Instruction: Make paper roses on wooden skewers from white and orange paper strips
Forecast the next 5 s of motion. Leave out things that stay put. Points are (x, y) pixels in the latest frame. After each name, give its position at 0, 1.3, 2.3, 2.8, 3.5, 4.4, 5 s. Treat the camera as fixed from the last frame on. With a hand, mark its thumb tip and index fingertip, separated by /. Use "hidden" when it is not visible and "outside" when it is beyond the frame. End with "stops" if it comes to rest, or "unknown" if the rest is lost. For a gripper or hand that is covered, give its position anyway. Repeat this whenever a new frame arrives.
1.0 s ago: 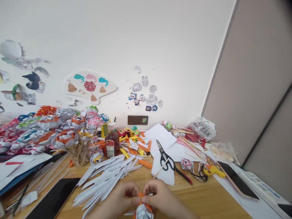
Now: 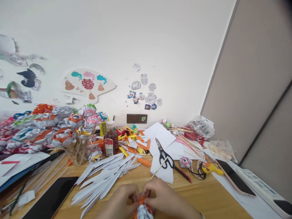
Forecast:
white and orange paper rose: (144, 210) (139, 212) (137, 209) (135, 207) (135, 208) (137, 186) (137, 183)
left hand: (139, 204)/(138, 210) (146, 191)/(134, 199) (144, 188)/(133, 196) (142, 186)/(134, 193) (141, 187)/(134, 194) (136, 175)/(133, 181) unknown
right hand: (146, 203)/(141, 203) (140, 199)/(138, 201) (139, 210)/(132, 201) (136, 203)/(133, 197) (136, 202)/(133, 201) (145, 178)/(142, 175) (145, 174)/(143, 178)

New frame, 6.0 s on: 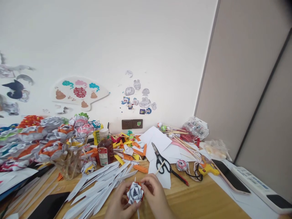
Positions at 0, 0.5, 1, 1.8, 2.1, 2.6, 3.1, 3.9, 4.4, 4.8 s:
white and orange paper rose: (135, 193) (126, 184) (124, 182) (131, 195) (132, 196) (133, 198) stops
wooden skewer: (157, 172) (147, 187) (160, 180) (157, 192) (156, 192) (164, 184) (163, 191) (166, 193) (168, 191) (167, 185)
left hand: (139, 199)/(138, 188) (131, 187)/(127, 179) (126, 185)/(122, 172) (129, 198)/(132, 184) (128, 200)/(132, 185) (128, 203)/(134, 186) (129, 203)/(135, 188) (129, 203)/(138, 185) stops
right hand: (142, 185)/(140, 184) (150, 182)/(147, 186) (153, 176)/(146, 172) (144, 187)/(138, 182) (144, 187)/(141, 187) (144, 187)/(149, 187) (145, 187)/(142, 187) (142, 191)/(144, 193) (146, 186)/(142, 182) (143, 190)/(141, 190)

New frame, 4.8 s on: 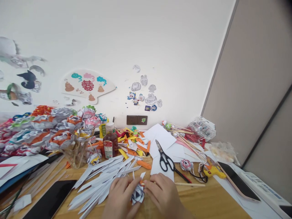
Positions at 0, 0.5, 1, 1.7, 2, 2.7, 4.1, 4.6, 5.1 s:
wooden skewer: (172, 184) (175, 186) (177, 186) (176, 191) (174, 190) (178, 193) (168, 194) (166, 195) (162, 191)
right hand: (147, 185)/(144, 185) (148, 186)/(145, 187) (145, 186)/(145, 185) (148, 187)/(142, 185) (148, 188)/(143, 186) (147, 185)/(144, 183) (148, 190)/(143, 192) (146, 188)/(143, 188) (148, 189)/(147, 190)

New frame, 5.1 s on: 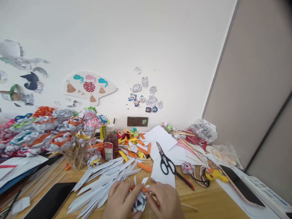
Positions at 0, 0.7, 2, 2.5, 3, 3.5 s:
wooden skewer: (163, 195) (162, 197) (161, 197) (167, 203) (163, 200) (170, 204)
right hand: (149, 193)/(148, 194) (149, 193)/(146, 194) (148, 192)/(147, 194) (150, 192)/(145, 189) (149, 193)/(147, 192) (151, 192)/(145, 189)

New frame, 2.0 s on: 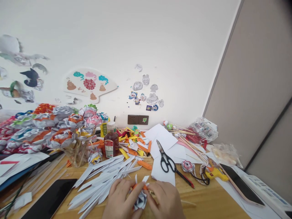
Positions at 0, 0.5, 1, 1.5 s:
wooden skewer: (162, 194) (168, 200) (164, 197) (170, 201)

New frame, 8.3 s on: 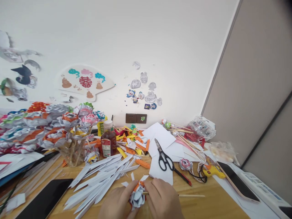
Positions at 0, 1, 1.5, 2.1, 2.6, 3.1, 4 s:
white and orange paper rose: (138, 195) (139, 199) (140, 201) (140, 202) (140, 202) (140, 200) (140, 198)
wooden skewer: (173, 195) (171, 188) (172, 187) (175, 192) (175, 192) (180, 193) (176, 191)
left hand: (137, 199)/(137, 183) (136, 202)/(141, 182) (134, 202)/(145, 185) (134, 203)/(146, 186) (133, 203)/(144, 185) (132, 203)/(145, 185) (135, 201)/(145, 185)
right hand: (150, 188)/(144, 186) (149, 187)/(146, 188) (145, 190)/(144, 193) (147, 190)/(142, 193) (147, 190)/(143, 189) (149, 190)/(144, 190) (147, 188)/(144, 184)

